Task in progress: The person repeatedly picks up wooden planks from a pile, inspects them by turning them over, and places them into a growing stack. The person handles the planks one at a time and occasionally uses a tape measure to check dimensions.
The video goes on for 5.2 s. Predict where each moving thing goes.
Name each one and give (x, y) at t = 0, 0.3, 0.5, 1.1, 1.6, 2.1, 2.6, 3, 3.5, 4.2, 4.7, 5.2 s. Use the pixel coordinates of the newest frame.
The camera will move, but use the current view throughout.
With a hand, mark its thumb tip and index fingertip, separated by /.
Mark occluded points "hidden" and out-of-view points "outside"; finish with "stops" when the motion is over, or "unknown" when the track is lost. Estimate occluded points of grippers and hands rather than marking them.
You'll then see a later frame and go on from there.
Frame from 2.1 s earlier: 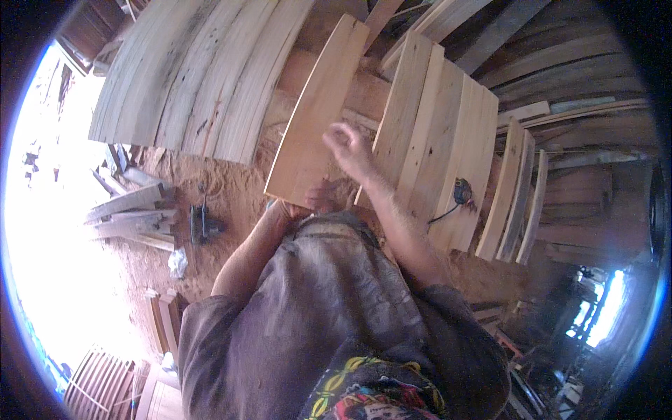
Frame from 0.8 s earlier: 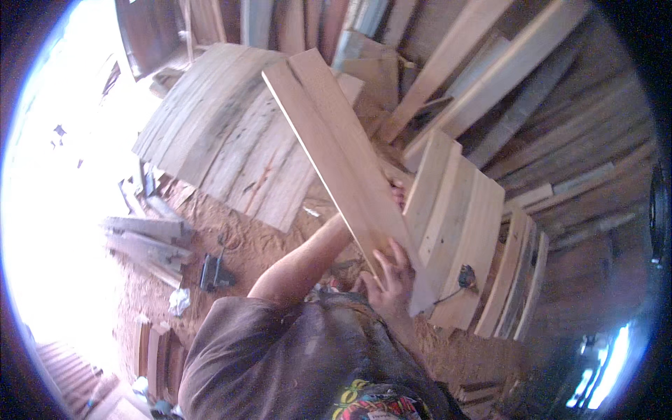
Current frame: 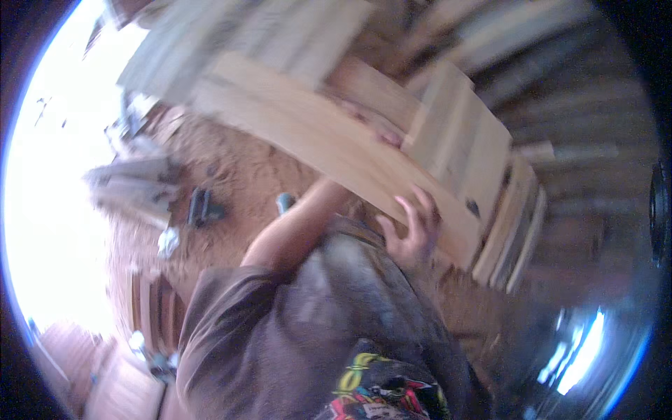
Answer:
smooth orange-tan plank: (341, 152) (354, 162) (351, 165) (363, 91) (429, 128) (440, 139) (411, 128) (361, 113) (361, 95) (344, 77) (340, 79) (339, 81)
left hand: (340, 111)/(368, 137) (300, 101)/(317, 125) (299, 104)/(317, 129) (324, 90)/(350, 95) (416, 208)/(422, 196) (378, 203)/(381, 201) (365, 239)/(363, 177) (322, 168)/(323, 173) (302, 166)/(309, 170) (290, 153)/(289, 155) (281, 153)/(291, 158) (274, 152)/(283, 153)
right hand: (385, 219)/(401, 201) (384, 226)/(400, 208) (380, 226)/(397, 206) (406, 160)/(400, 159) (404, 172)/(394, 175) (427, 137)/(419, 146) (397, 130)/(388, 135) (367, 117)/(369, 127) (364, 110)/(366, 120) (343, 95)/(348, 102) stops

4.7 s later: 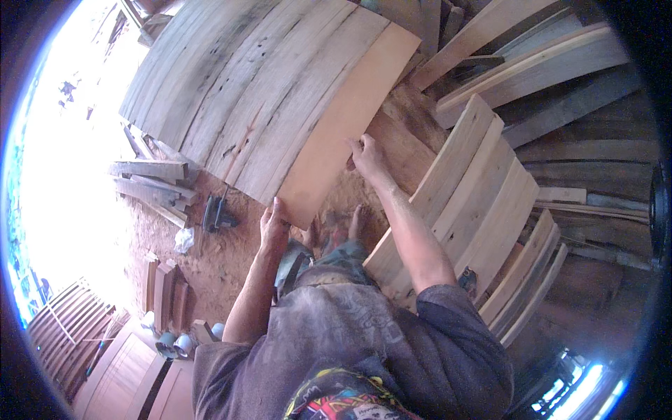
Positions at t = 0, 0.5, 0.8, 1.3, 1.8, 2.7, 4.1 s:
pale plank with a dark blotch: (502, 231) (502, 231) (502, 231) (502, 231) (502, 231) (487, 252) (496, 263)
left hand: (275, 198)/(286, 202) (270, 195)/(280, 193) (258, 191)/(271, 189) (280, 226)/(289, 235) (300, 236)/(300, 236) (302, 248)/(301, 245) (263, 202)/(265, 195)
right hand: (348, 138)/(352, 143) (347, 137)/(354, 140) (334, 133)/(335, 139) (455, 251)/(452, 251) (475, 278)/(498, 279) (475, 262)/(472, 261) (472, 252)/(464, 255)

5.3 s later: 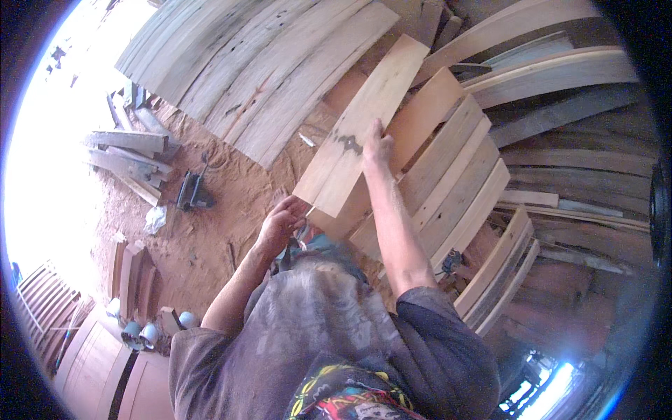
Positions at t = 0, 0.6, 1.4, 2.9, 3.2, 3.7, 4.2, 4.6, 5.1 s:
smooth orange-tan plank: (405, 136) (405, 136) (405, 136) (377, 134) (393, 142) (421, 177) stops
pale plank with a dark blotch: (362, 124) (353, 114) (338, 96) stops
pale plank with a lengthwise streak: (475, 215) (475, 215) (475, 215) (441, 211) (446, 215) (486, 229) (462, 197) (398, 152) (388, 144)
wide grey-brown plank with small knots: (455, 196) (455, 196) (455, 196) (455, 196) (441, 194) (457, 183) (460, 214) stops
narrow pale plank: (445, 182) (445, 182) (445, 182) (445, 182) (438, 181) (457, 197) stops
grey-brown plank with dark grain: (428, 168) (428, 168) (428, 168) (428, 168) (425, 167) (444, 193) stops
left hand: (296, 212)/(302, 196) (288, 182)/(292, 183) (271, 194)/(279, 194) (354, 137)/(341, 107) (368, 152)/(358, 120) (408, 191)/(398, 158) (395, 211)/(385, 192) (339, 206)/(339, 211) (317, 197)/(316, 200)
right hand: (376, 120)/(377, 134) (356, 117)/(362, 139) (353, 120)/(358, 124) (430, 231)/(427, 236) (434, 236)/(424, 231) (461, 234)/(454, 231) (448, 192)/(435, 189) (391, 153)/(391, 161) (374, 157)/(385, 163)

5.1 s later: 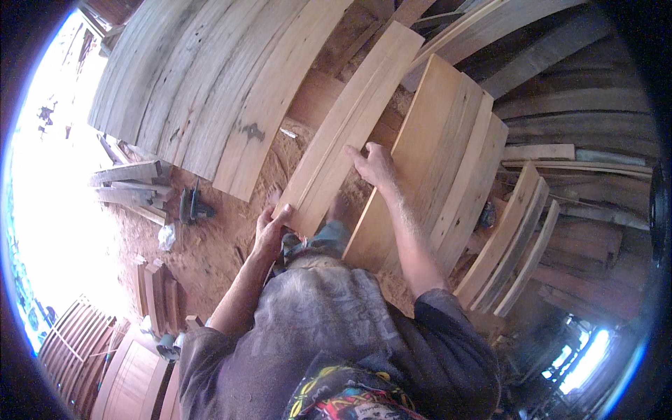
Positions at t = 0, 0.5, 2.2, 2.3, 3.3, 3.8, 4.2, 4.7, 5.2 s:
smooth orange-tan plank: (411, 157) (411, 157) (411, 157) (411, 157) (394, 161) (352, 162) (351, 160) (385, 157) (387, 159)
pale plank with a lengthwise streak: (348, 131) (316, 107) (308, 103) stops
wide grey-brown plank with small knots: (471, 196) (471, 196) (460, 207) (459, 208) (474, 213) stops
left hand: (286, 205)/(291, 205) (258, 201)/(266, 200) (273, 222)/(278, 231) (278, 222)/(282, 231) (354, 199)/(351, 210) (350, 206)/(348, 212) (347, 195)/(348, 211) (346, 183)/(340, 197) (336, 198)/(334, 206)
right hand: (346, 147)/(367, 149) (322, 104)/(336, 112) (447, 224)/(464, 229) (447, 226)/(463, 232) (415, 216)/(423, 212) (402, 224)/(406, 221) (426, 226)/(437, 224) (427, 224)/(438, 223) (432, 227)/(442, 225)

